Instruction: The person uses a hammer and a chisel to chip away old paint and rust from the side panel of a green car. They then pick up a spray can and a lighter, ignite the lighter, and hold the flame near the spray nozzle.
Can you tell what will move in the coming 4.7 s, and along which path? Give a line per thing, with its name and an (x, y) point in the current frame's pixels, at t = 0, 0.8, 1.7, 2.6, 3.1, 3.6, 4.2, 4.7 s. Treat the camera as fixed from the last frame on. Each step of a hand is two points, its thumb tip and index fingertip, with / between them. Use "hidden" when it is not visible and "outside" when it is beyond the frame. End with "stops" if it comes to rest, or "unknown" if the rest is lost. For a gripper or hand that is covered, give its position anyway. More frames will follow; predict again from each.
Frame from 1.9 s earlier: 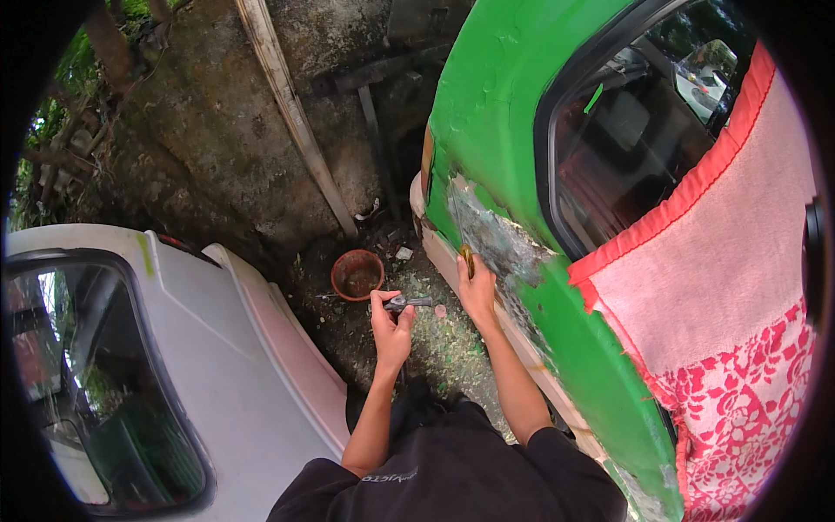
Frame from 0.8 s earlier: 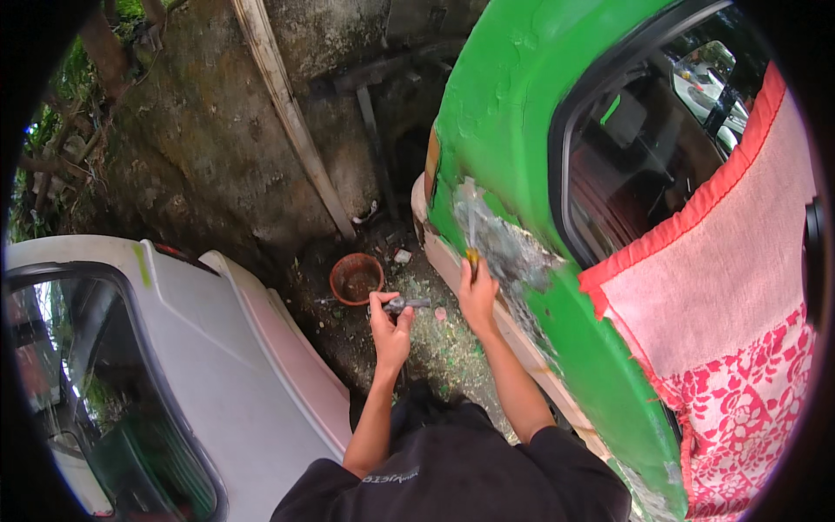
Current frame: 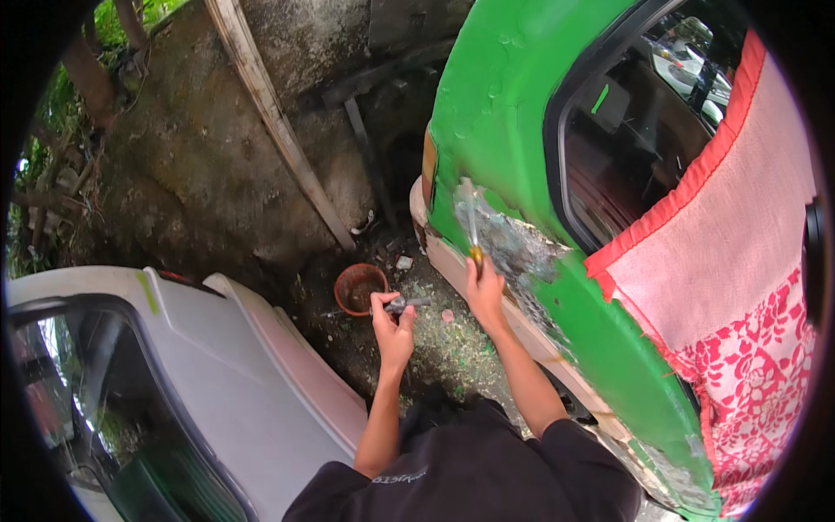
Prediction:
metal hammer: (397, 307) (416, 315) (480, 301) (472, 307) (482, 316) (484, 318) stops
yellow-handled screwdriver chisel: (475, 251) (486, 265) (500, 305) (492, 312) (500, 320) (503, 323) stops
left hand: (411, 306)/(397, 299) (431, 315)/(418, 307) (464, 239)/(434, 228) (469, 211)/(443, 196) (494, 224)/(468, 193) (488, 228)/(467, 203) (517, 269)/(512, 229) (468, 218)/(446, 198)
right hand: (473, 263)/(480, 265) (486, 269)/(492, 274) (486, 319)/(491, 327) (481, 324)/(486, 334) (486, 329)/(491, 338) (489, 335)/(493, 345) stops

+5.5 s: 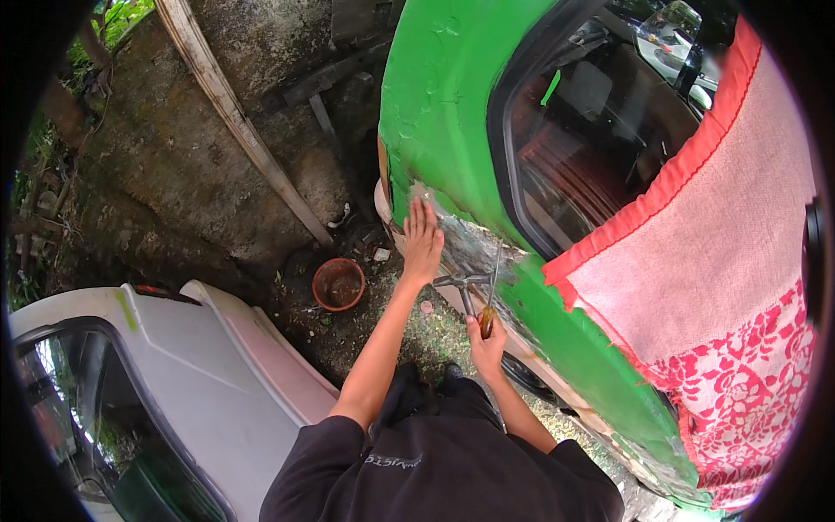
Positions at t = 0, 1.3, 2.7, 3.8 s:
metal hammer: (467, 300) (457, 294) (412, 485) outside
yellow-handled screwdriver chisel: (488, 309) (478, 308) (485, 420) (568, 517)
left hand: (431, 223)/(411, 198) (446, 236)/(428, 206) (415, 481)/(422, 479) outside
right hand: (471, 317)/(478, 324) (457, 312)/(461, 324) (488, 425)/(492, 418) (570, 516)/(568, 518)

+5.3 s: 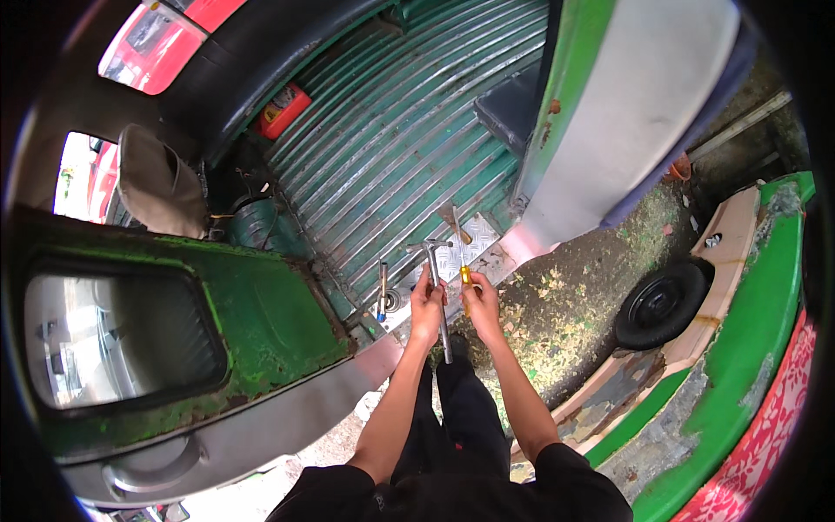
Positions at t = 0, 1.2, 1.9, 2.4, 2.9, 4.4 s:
metal hammer: (437, 290) (435, 243) (435, 247) stops
yellow-handled screwdriver chisel: (465, 269) (443, 240) stops
gas can with torch nozzle: (390, 301) (390, 301) (390, 301) (390, 301) (396, 295) (611, 372)
blue lighter: hidden (420, 284) (420, 284) (420, 284) (429, 281) (646, 397)
left hand: (441, 290)/(429, 264) (442, 250)/(425, 233) (433, 304)/(434, 286) (411, 324)/(404, 313) (416, 302)/(399, 289) (590, 373)/(617, 340)
right hand: (464, 286)/(465, 278) (453, 271)/(454, 261) (450, 275)/(453, 267) (439, 290)/(439, 280) (435, 287)/(437, 279) (640, 378)/(632, 390)

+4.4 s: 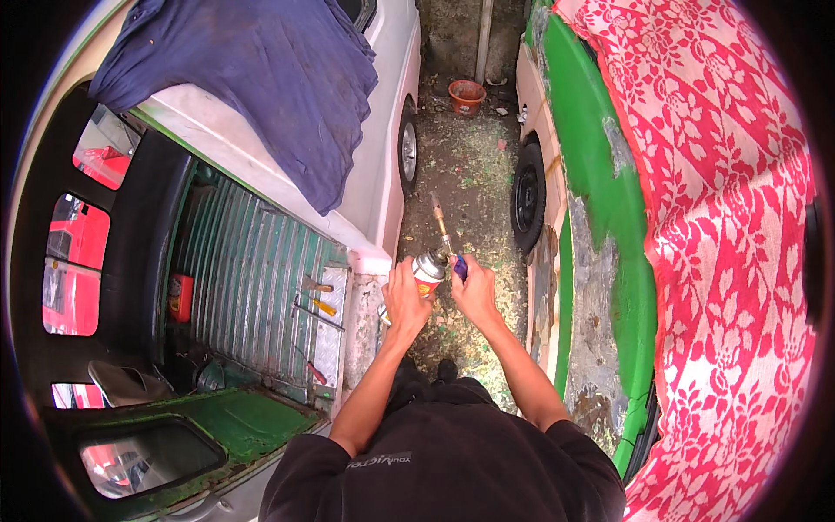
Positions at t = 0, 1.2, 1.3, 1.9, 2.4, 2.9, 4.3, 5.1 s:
gas can with torch nozzle: (419, 279) (411, 270) (411, 271) (406, 282) (407, 286) (407, 295) (397, 307) (394, 315)
blue lighter: (461, 268) (453, 247) (449, 249) (441, 269) (444, 272) (448, 276) (470, 262) (460, 247)
left hand: (430, 294)/(411, 259) (423, 284)/(406, 248) (423, 286)/(407, 249) (418, 298)/(402, 260) (419, 301)/(405, 263) (417, 308)/(402, 273) (415, 321)/(403, 289) (409, 333)/(403, 296)
right hand: (451, 262)/(461, 274) (445, 237)/(450, 260) (443, 243)/(452, 257) (445, 270)/(454, 262) (451, 276)/(457, 260) (439, 270)/(445, 284) (478, 244)/(468, 268) (469, 234)/(457, 254)

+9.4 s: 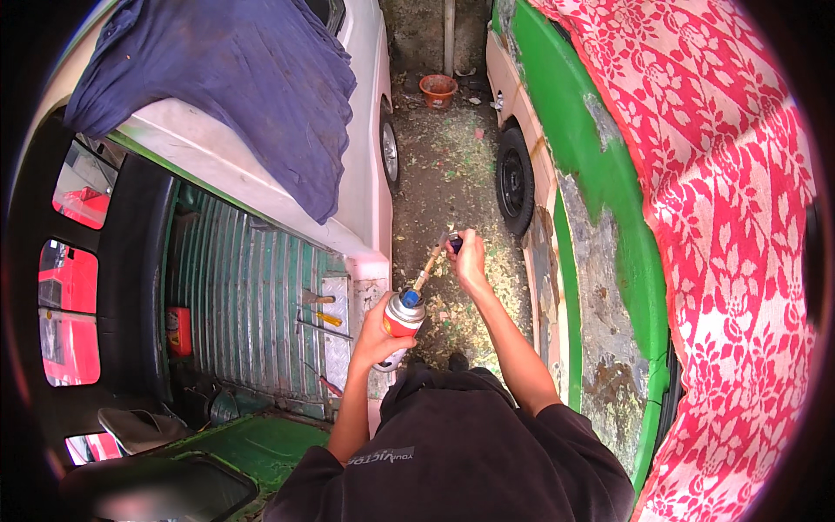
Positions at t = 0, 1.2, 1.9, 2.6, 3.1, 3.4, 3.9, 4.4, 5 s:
gas can with torch nozzle: (402, 322) (405, 290) (405, 286) (404, 291) (405, 288) (404, 290) (406, 291) (406, 311) (411, 320)
blue lighter: (455, 243) (466, 270) (466, 270) (457, 273) (460, 273) (461, 271) (464, 265) (456, 245) (455, 240)
left hand: (415, 340)/(405, 304) (415, 303)/(394, 266) (413, 297)/(395, 263) (413, 305)/(400, 262) (415, 302)/(398, 259) (413, 303)/(396, 262) (420, 304)/(392, 268) (426, 324)/(400, 284) (430, 334)/(407, 289)
right hand: (466, 227)/(453, 249) (448, 258)/(447, 280) (451, 259)/(449, 279) (444, 268)/(452, 277) (448, 266)/(455, 267) (444, 264)/(450, 275) (463, 255)/(457, 268) (466, 226)/(455, 252) (463, 223)/(452, 247)

